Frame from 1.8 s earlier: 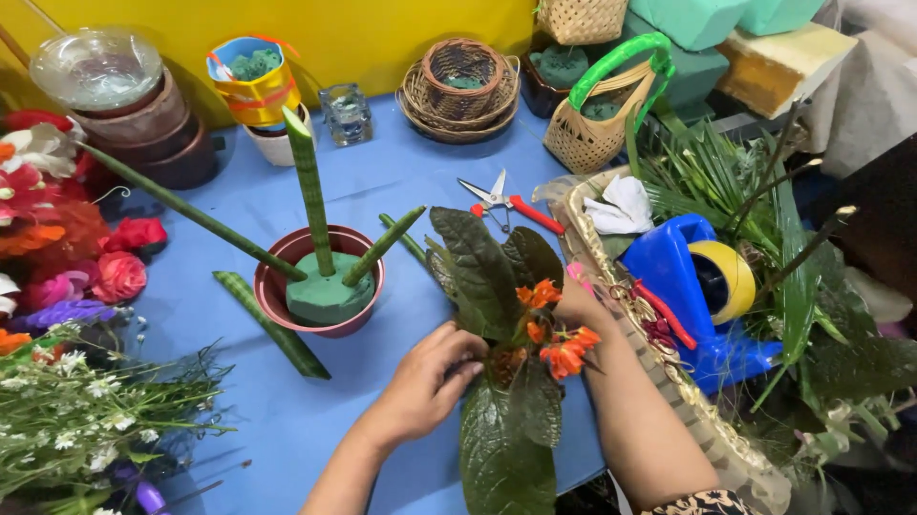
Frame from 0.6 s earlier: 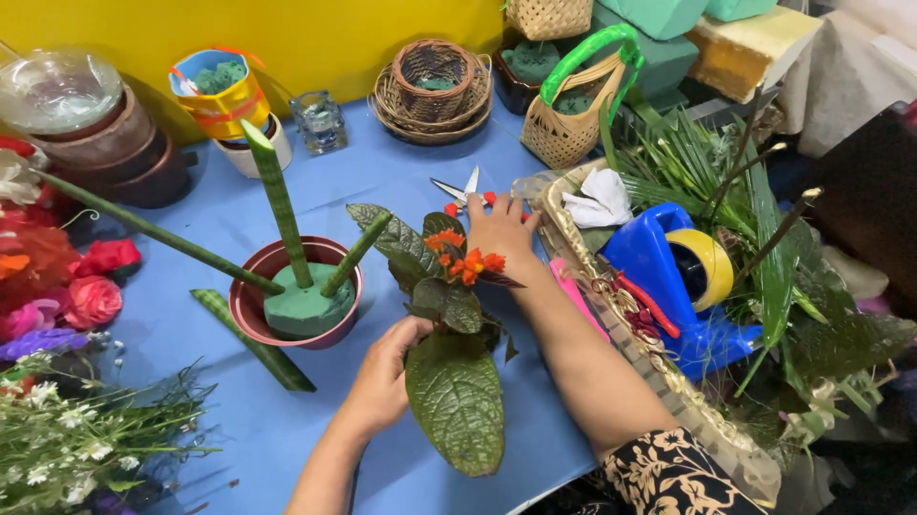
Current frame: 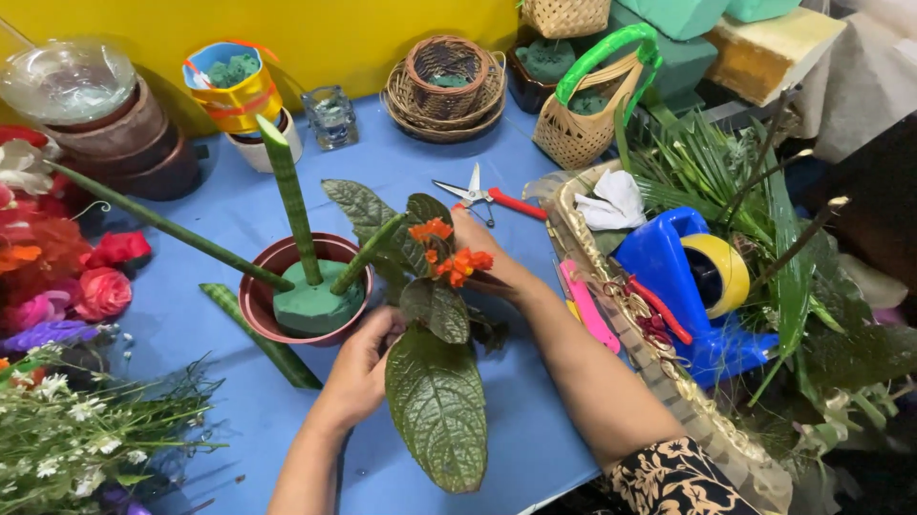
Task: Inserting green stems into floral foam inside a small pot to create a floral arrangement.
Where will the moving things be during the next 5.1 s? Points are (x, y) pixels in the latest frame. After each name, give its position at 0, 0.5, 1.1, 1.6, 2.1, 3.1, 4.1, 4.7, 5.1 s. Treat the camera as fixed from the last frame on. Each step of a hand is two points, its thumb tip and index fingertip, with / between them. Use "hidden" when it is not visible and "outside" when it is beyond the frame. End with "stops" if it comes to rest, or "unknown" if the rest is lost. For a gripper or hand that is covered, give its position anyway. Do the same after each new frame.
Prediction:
reddish plastic pot with floral foam: (307, 290) (307, 290) (307, 290) (307, 290) (293, 239) (284, 293) (303, 301) stops
leafy plant with orange flowers: (430, 300) (371, 278) (367, 283) (418, 319) stops
long dark green pointed stem: (169, 226) (169, 226) (169, 226) (169, 226) (169, 226) (169, 226) (182, 221) (284, 215) (437, 79)
left hand: (412, 336)/(416, 334) (365, 336)/(366, 313) (370, 325)/(367, 313) (394, 353)/(396, 349) (403, 332)/(405, 305) (271, 315)/(208, 269) (262, 318)/(245, 273) (258, 318)/(243, 273) (265, 312)/(245, 270)
right hand: (425, 254)/(424, 231) (380, 289)/(353, 271) (399, 240)/(401, 232) (347, 178)/(338, 171) (315, 244)/(288, 191) (342, 303)/(329, 300) (238, 239)/(222, 228) (335, 219)/(323, 210) (403, 152)/(405, 128)

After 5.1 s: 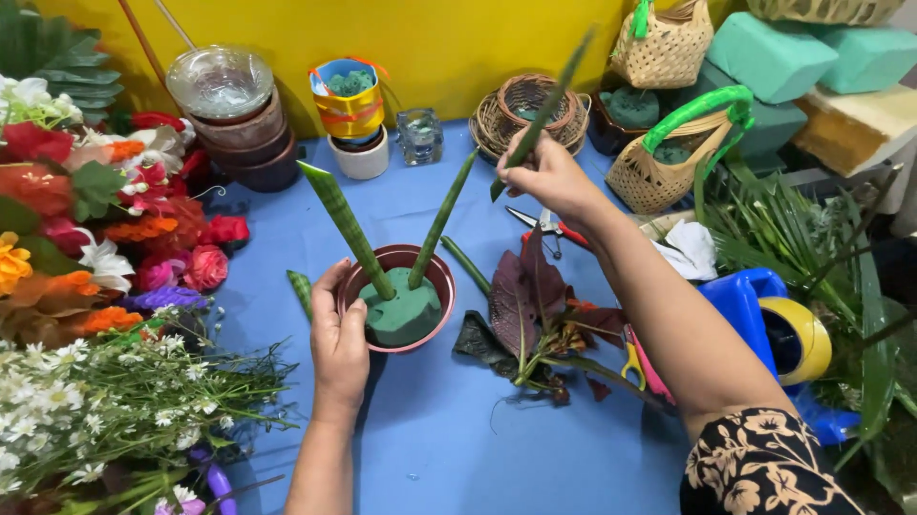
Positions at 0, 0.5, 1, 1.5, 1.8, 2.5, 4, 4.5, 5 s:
reddish plastic pot with floral foam: (396, 299) (393, 306) (390, 302) (395, 304) (400, 311) (397, 311) (385, 308) (371, 307) (371, 306)
long dark green pointed stem: (545, 114) (516, 166) (456, 190) (403, 218) (380, 218) (396, 209) (313, 218) (345, 231) (331, 259)
left hand: (356, 306)/(346, 264) (387, 316)/(348, 263) (460, 326)/(425, 300) (433, 322)/(431, 297) (431, 325)/(436, 303) (441, 318)/(438, 305) (426, 327)/(437, 305) (426, 325)/(433, 310) (437, 325)/(438, 324)
right hand: (500, 177)/(505, 155) (440, 229)/(442, 211) (420, 262)/(419, 244) (401, 283)/(428, 266) (400, 285)/(430, 268) (411, 274)/(386, 252) (366, 281)/(361, 267) (358, 285)/(359, 279) (346, 290)/(359, 280)

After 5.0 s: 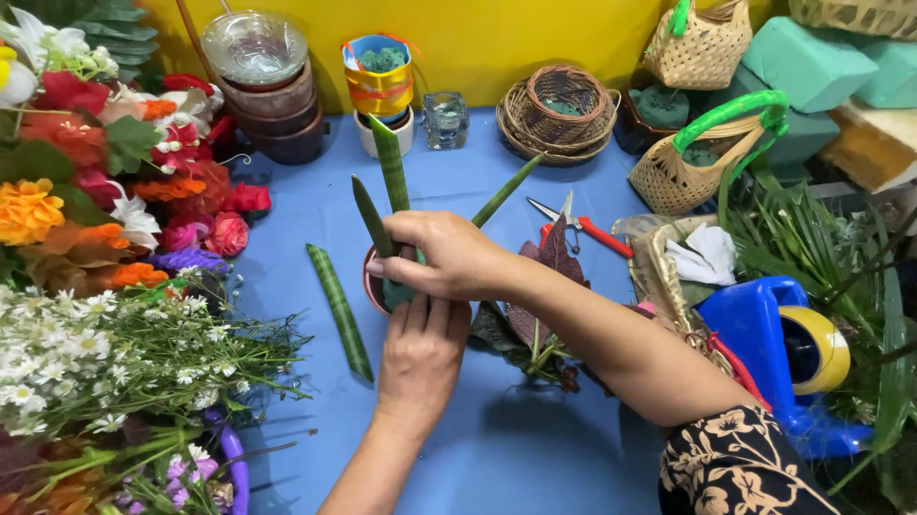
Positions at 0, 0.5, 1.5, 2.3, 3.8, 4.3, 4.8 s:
reddish plastic pot with floral foam: (408, 278) (409, 277) (410, 275) (419, 271) (428, 268) (421, 262) (431, 263)
long dark green pointed stem: (374, 226) (364, 197) (389, 206) (379, 215) (319, 243) (343, 221) (343, 221)
left hand: (456, 308)/(457, 307) (459, 305)/(454, 297) (449, 312)/(458, 297) (447, 315)/(455, 298) (441, 323)/(455, 302) (447, 312)/(453, 284) (387, 256)/(313, 215)
right hand: (371, 265)/(384, 257) (361, 250)/(347, 232) (355, 193)/(385, 219) (340, 204)/(372, 230) (286, 256)/(308, 264) (480, 213)/(469, 219) (458, 205)/(464, 179)

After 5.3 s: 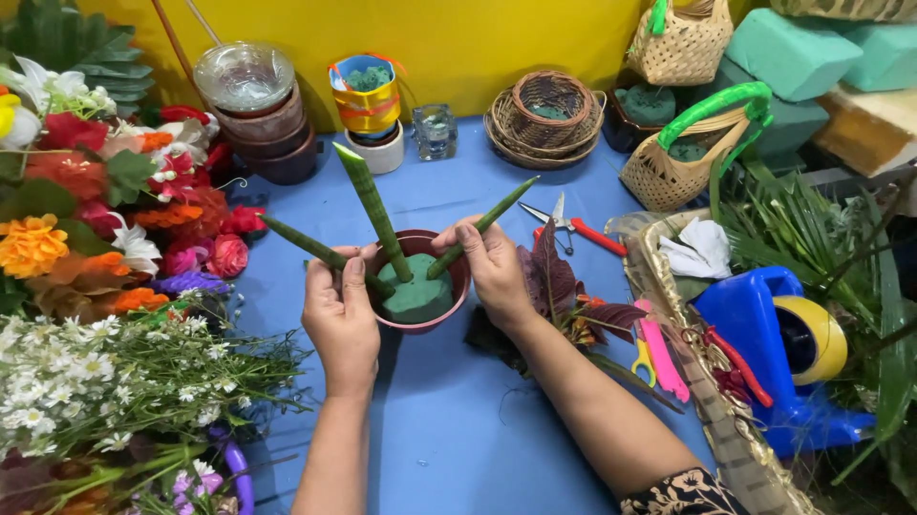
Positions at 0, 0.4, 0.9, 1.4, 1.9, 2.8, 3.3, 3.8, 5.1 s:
reddish plastic pot with floral foam: (415, 283) (415, 283) (415, 283) (415, 283) (415, 283) (401, 257) (389, 256) stops
leafy plant with orange flowers: (562, 312) (562, 312) (562, 312) (562, 312) (562, 312) (562, 312) (562, 312) (553, 312) (509, 370)
long dark green pointed stem: (324, 253) (316, 253) (305, 250) (300, 250) (300, 236) (286, 220) stops
short green pointed stem: (483, 225) (486, 226) (493, 231) (499, 236) (492, 215) (465, 201) stops
left hand: (353, 258)/(358, 251) (343, 259)/(349, 250) (330, 257)/(340, 250) (331, 261)/(339, 254) (336, 246)/(336, 240) (394, 275)/(338, 258) (389, 275)/(314, 267) (490, 340)/(478, 307) (466, 336)/(458, 297)
right hand: (461, 221)/(446, 240) (463, 224)/(448, 241) (467, 230)/(454, 243) (469, 234)/(455, 247) (460, 217)/(451, 219) (438, 288)/(444, 253) (500, 273)/(494, 249) (565, 284)/(574, 258) (544, 301)/(538, 280)

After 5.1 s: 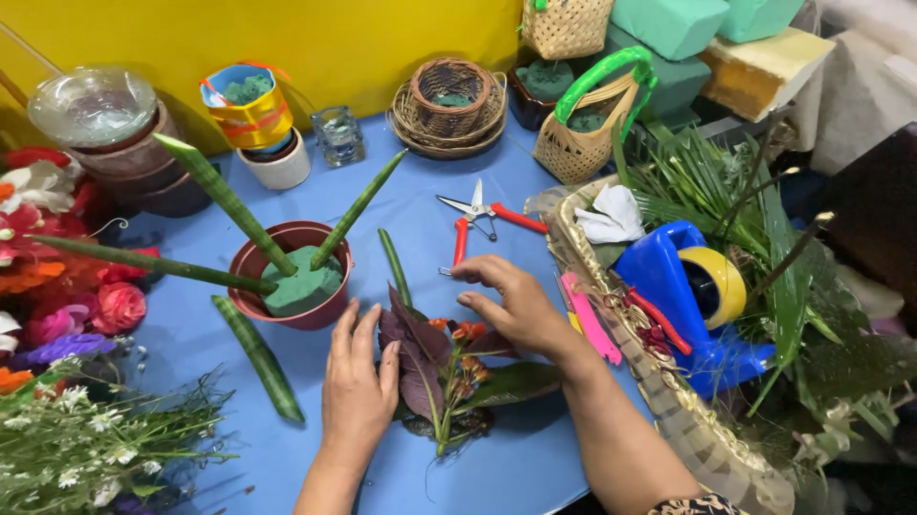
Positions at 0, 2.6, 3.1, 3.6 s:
right hand: (461, 296)/(453, 275) (454, 303)/(443, 287) (495, 317)/(484, 298) outside

